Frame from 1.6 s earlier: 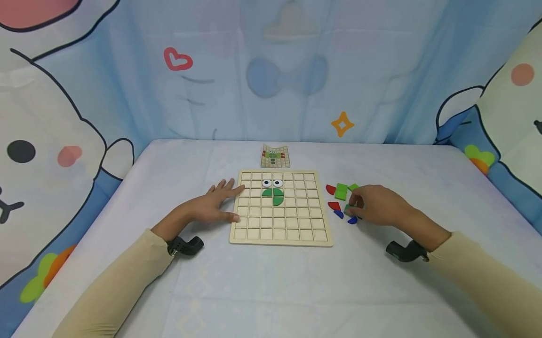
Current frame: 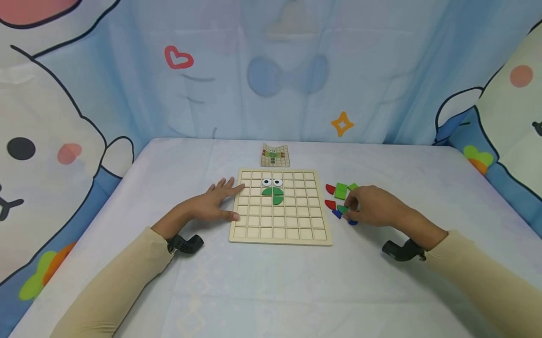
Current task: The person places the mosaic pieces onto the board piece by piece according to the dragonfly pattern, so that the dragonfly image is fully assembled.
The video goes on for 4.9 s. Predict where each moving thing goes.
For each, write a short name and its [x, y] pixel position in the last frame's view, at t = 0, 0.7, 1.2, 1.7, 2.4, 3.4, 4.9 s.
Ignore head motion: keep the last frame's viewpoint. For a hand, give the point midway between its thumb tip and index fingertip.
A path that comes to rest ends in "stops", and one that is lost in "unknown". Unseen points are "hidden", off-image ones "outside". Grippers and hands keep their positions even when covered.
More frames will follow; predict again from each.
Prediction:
dark green quarter-circle piece: [342, 208] [286, 201] [267, 199] stops
right hand: [357, 212] [304, 205] [285, 201] [284, 202] [283, 202] [282, 200] [357, 188]

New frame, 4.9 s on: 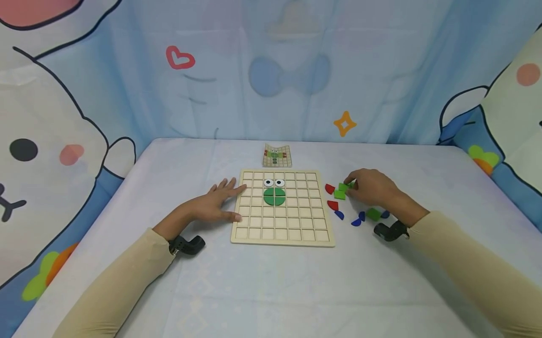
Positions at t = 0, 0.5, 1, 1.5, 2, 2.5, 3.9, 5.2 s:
light green square tile: [344, 188] [344, 187] [338, 181] [297, 192] [292, 192] stops
light green square tile: [340, 195] [340, 195] [340, 195] hidden hidden hidden [339, 195] [318, 195]
right hand: [360, 188] [361, 189] [352, 185] [315, 193] [309, 192] [308, 192] [354, 196] [336, 198]

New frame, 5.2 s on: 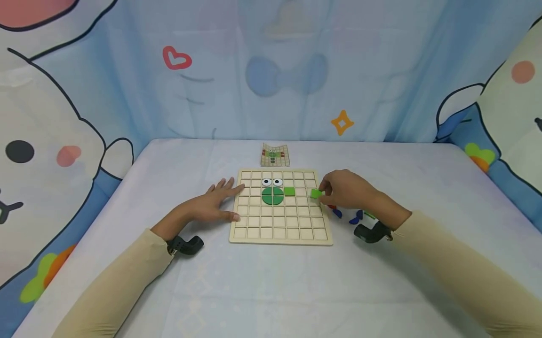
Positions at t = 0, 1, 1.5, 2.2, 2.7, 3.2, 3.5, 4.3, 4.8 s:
light green square tile: [316, 193] [289, 200] stops
right hand: [333, 196] [308, 202] [308, 201] [335, 187] [341, 185] [343, 188] [346, 194] [337, 191] [341, 192]

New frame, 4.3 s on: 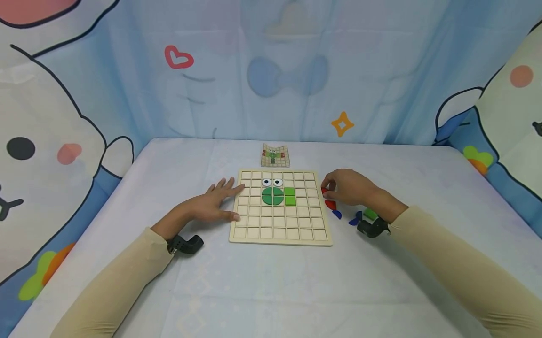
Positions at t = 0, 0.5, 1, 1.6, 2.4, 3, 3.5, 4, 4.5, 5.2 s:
red quarter-circle piece: [324, 190] [327, 189] [314, 189] [300, 188] stops
right hand: [337, 192] [340, 193] [326, 191] [312, 192] [312, 192] [312, 192] [329, 194] [343, 204] [345, 207] [350, 209]

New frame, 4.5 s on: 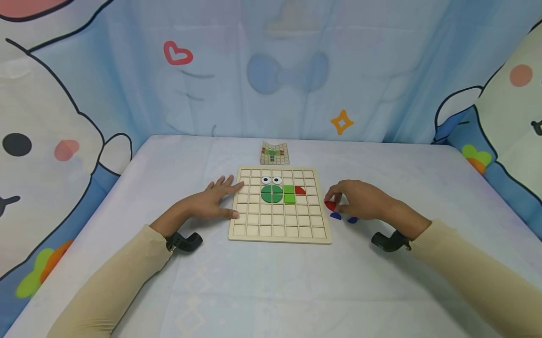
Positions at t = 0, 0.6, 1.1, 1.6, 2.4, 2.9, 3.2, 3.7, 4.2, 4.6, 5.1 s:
red quarter-circle piece: [330, 205] [332, 205] [331, 203] [334, 204] [318, 197] [302, 198] stops
right hand: [344, 205] [349, 208] [346, 205] [344, 207] [327, 201] [312, 200] [312, 199] [314, 200] [315, 200] [315, 201] [319, 199]

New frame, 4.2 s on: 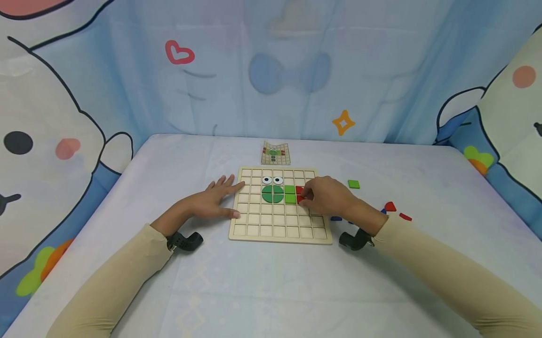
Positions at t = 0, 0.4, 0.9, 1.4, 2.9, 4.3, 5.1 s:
light green square tile: [353, 184] [353, 184] [353, 184] [353, 184] [337, 184] [257, 188] [254, 188]
right hand: [316, 201] [316, 201] [320, 199] [363, 184] [354, 186] [275, 189] [272, 190]

